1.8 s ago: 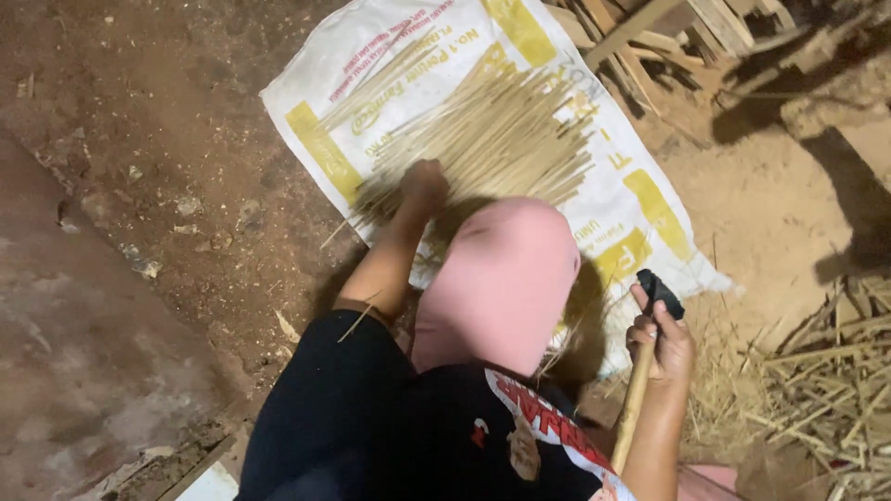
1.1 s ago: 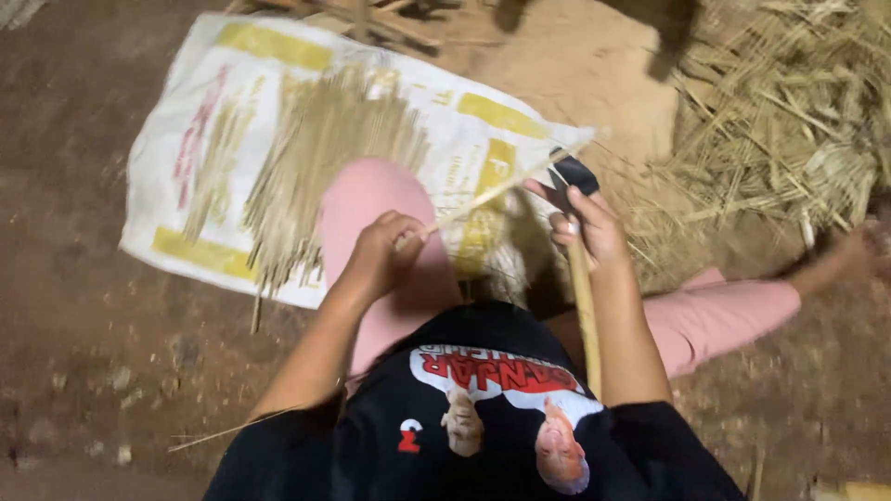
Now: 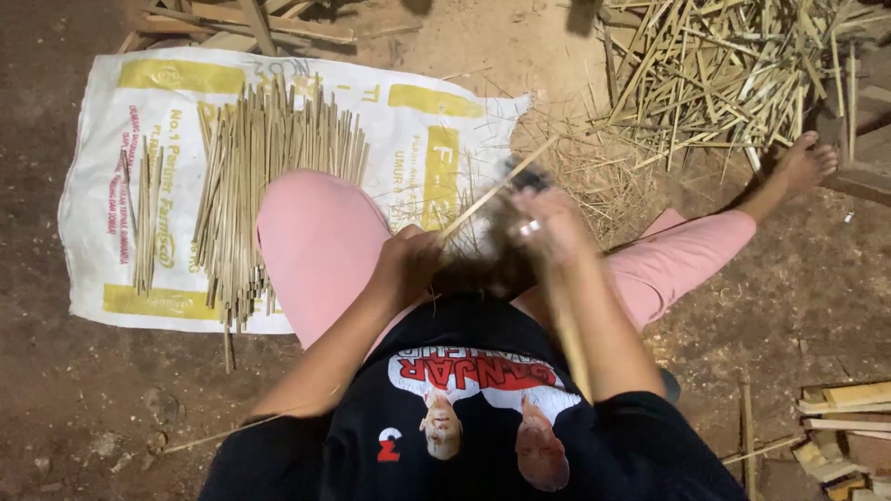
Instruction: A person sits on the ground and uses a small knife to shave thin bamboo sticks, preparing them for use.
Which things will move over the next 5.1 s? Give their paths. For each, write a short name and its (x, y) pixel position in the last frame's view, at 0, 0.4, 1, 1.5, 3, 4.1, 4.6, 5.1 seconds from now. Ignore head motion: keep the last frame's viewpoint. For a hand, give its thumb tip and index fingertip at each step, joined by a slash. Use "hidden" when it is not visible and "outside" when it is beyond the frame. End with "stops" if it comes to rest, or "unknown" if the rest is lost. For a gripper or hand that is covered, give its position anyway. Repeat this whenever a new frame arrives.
knife with long wooden handle: (560, 299) (598, 260) (519, 295) (566, 267) (526, 302) (530, 306) (585, 269) (611, 249)
thin bamboo stick: (490, 195) (489, 211) (481, 190) (496, 185) (480, 201) (469, 217) (482, 210) (488, 209)
left hand: (443, 249)/(444, 245) (431, 260)/(429, 259) (441, 245)/(430, 252) (449, 240)/(440, 253) (440, 258)/(439, 263) (440, 252)/(449, 254) (440, 264)/(446, 275) (438, 269)/(449, 278)
right hand: (527, 187)/(537, 192) (570, 150)/(575, 155) (470, 204)/(479, 214) (514, 174)/(515, 171) (506, 215)/(509, 202) (486, 208)/(473, 201) (559, 171)/(562, 173) (588, 144)/(590, 143)

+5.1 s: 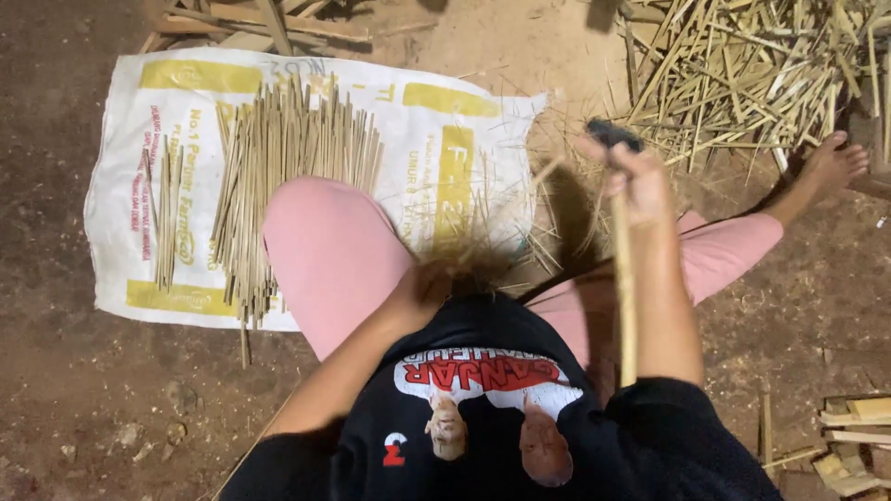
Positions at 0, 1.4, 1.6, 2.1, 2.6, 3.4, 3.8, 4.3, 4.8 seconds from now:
knife with long wooden handle: (624, 257) (563, 303) (630, 259) (617, 271) (570, 301) (579, 292) (626, 270) (609, 272) (596, 280)
thin bamboo stick: (498, 216) (506, 216) (502, 225) (518, 223) (534, 195) (512, 222) (496, 233) (495, 235) (492, 222)
left hand: (448, 276)/(458, 284) (457, 264)/(462, 266) (456, 267)/(461, 271) (453, 277)/(459, 275) (469, 268)/(467, 261) (455, 276)/(458, 270) (449, 274)/(450, 287) (456, 263)/(457, 274) (455, 264)/(447, 268)
right hand: (601, 151)/(603, 150) (507, 214)/(518, 235) (615, 150)/(620, 157) (597, 161)/(600, 157) (525, 211)/(521, 206) (545, 201)/(542, 196) (613, 160)/(613, 166) (579, 167)/(592, 175) (565, 182)/(569, 179)

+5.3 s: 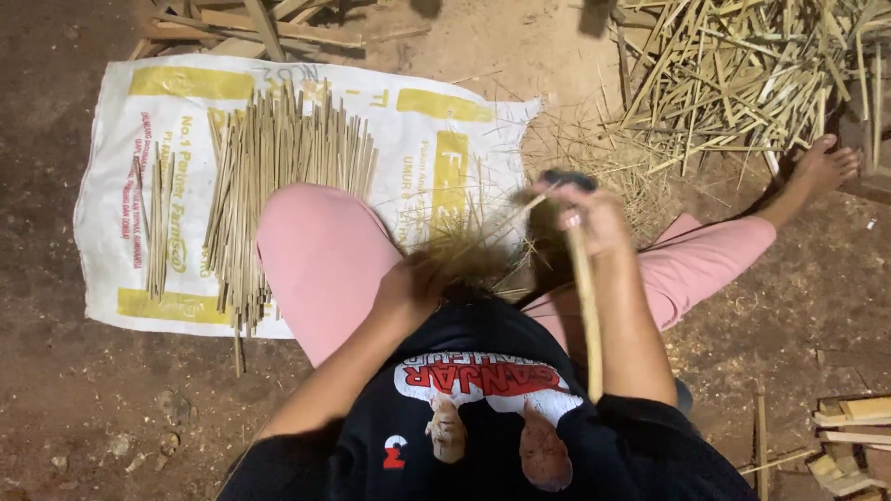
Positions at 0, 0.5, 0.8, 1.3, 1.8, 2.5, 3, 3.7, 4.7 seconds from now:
knife with long wooden handle: (585, 285) (562, 290) (560, 293) (570, 301) (583, 287) (564, 302) (568, 297) (621, 279) (625, 264)
thin bamboo stick: (487, 234) (400, 201) (450, 228) (498, 222) (509, 210) stops
left hand: (451, 265)/(445, 274) (436, 193)/(430, 183) (449, 238)/(454, 233) (426, 267)/(433, 259) (453, 257)/(439, 262) (456, 261)/(448, 271) (456, 265)/(453, 273) (457, 268)/(460, 268) (452, 266)/(454, 287)
right hand: (563, 191)/(565, 189) (551, 217)/(538, 199) (544, 221)/(532, 213) (548, 218)/(547, 209) (542, 199)/(543, 198) (504, 214)/(512, 225) (526, 216)/(521, 210) (597, 170)/(601, 171) (608, 159)/(616, 158)

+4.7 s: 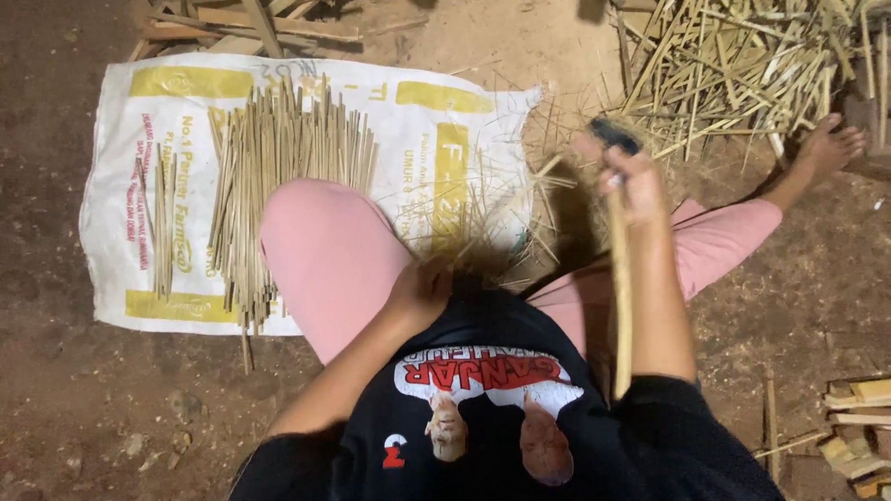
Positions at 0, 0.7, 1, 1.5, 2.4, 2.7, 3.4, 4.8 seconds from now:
knife with long wooden handle: (621, 257) (528, 312) (607, 271) (616, 269) (583, 285) (524, 320) (565, 293) (562, 292)
thin bamboo stick: (498, 212) (492, 226) (497, 222) (498, 213) (506, 227) (492, 230) (489, 231) (455, 244)
left hand: (448, 264)/(451, 285) (457, 269)/(458, 272) (457, 267)/(464, 262) (462, 266)/(466, 261) (449, 273)/(464, 263) (445, 269)/(463, 261) (429, 274)/(449, 265) (464, 247)/(450, 251)
right hand: (601, 153)/(610, 151) (482, 238)/(485, 247) (573, 167)/(583, 172) (583, 155)/(599, 158) (529, 185)/(534, 191) (481, 239)/(486, 243) (522, 209)/(519, 204) (526, 194)/(528, 190)

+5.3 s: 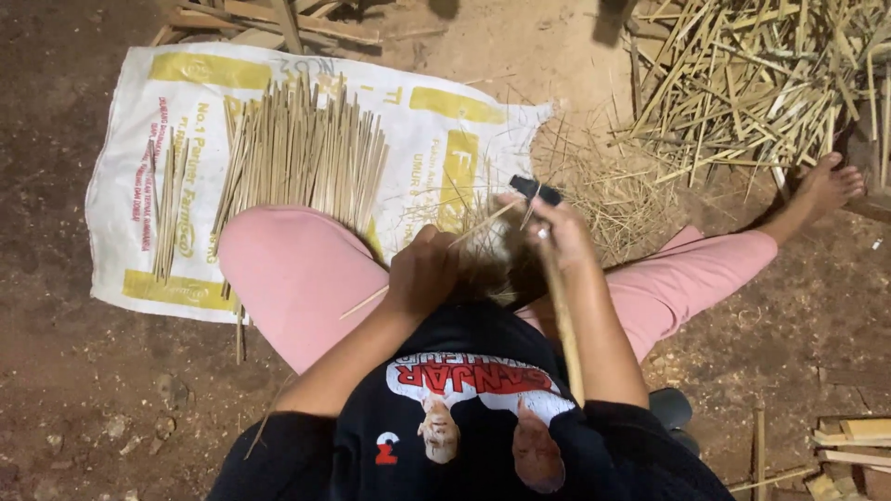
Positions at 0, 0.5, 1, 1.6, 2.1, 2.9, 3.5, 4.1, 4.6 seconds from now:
knife with long wooden handle: (560, 295) (515, 315) (552, 309) (595, 293) (554, 297) (520, 319) (617, 297) (542, 311) (615, 288)
thin bamboo stick: (432, 259) (430, 261) (425, 261) (408, 223) (472, 235) (547, 190) (502, 235) (516, 202) (493, 203)
left hand: (459, 249)/(447, 253) (449, 244)/(445, 256) (444, 242)/(440, 252) (430, 212)/(423, 215) (475, 235)/(475, 236) (461, 255)/(462, 248) (408, 294)/(415, 288) (444, 256)/(445, 251) (421, 257)/(424, 252)
right hand: (520, 206)/(526, 207) (464, 228)/(469, 243) (496, 213)/(505, 224) (593, 204)/(580, 192) (534, 220)/(531, 217) (479, 252)/(475, 239) (609, 192)/(612, 182) (495, 226)/(490, 214) (606, 175)/(612, 185)

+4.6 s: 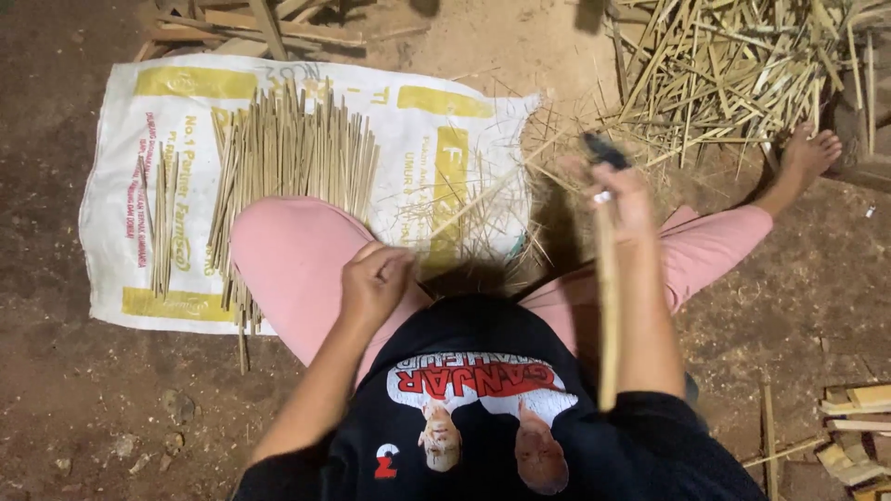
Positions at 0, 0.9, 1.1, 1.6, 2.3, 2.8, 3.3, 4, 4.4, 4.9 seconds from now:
knife with long wooden handle: (608, 276) (581, 278) (624, 258) (571, 280) (559, 296) (532, 303) (620, 263) (612, 268) (559, 299) (529, 307)
thin bamboo stick: (480, 199) (493, 212) (486, 191) (495, 199) (498, 207) (505, 189) (490, 211) (486, 211) (498, 210) (495, 200)
left hand: (411, 258)/(414, 252) (418, 269)/(431, 266) (426, 247)/(432, 245) (429, 256)/(434, 253) (432, 264)/(438, 259) (444, 249)/(446, 245) (428, 265)/(433, 261) (425, 265)/(429, 259) (439, 256)/(441, 249) (444, 273)/(440, 265)
right hand: (591, 162)/(599, 172) (550, 176)/(554, 167) (609, 147)/(618, 142) (527, 186)/(526, 179) (511, 204)/(509, 196) (488, 217)/(491, 221) (607, 151)/(613, 147) (595, 157)/(590, 148) (505, 209)/(499, 201) (473, 234)/(471, 227)

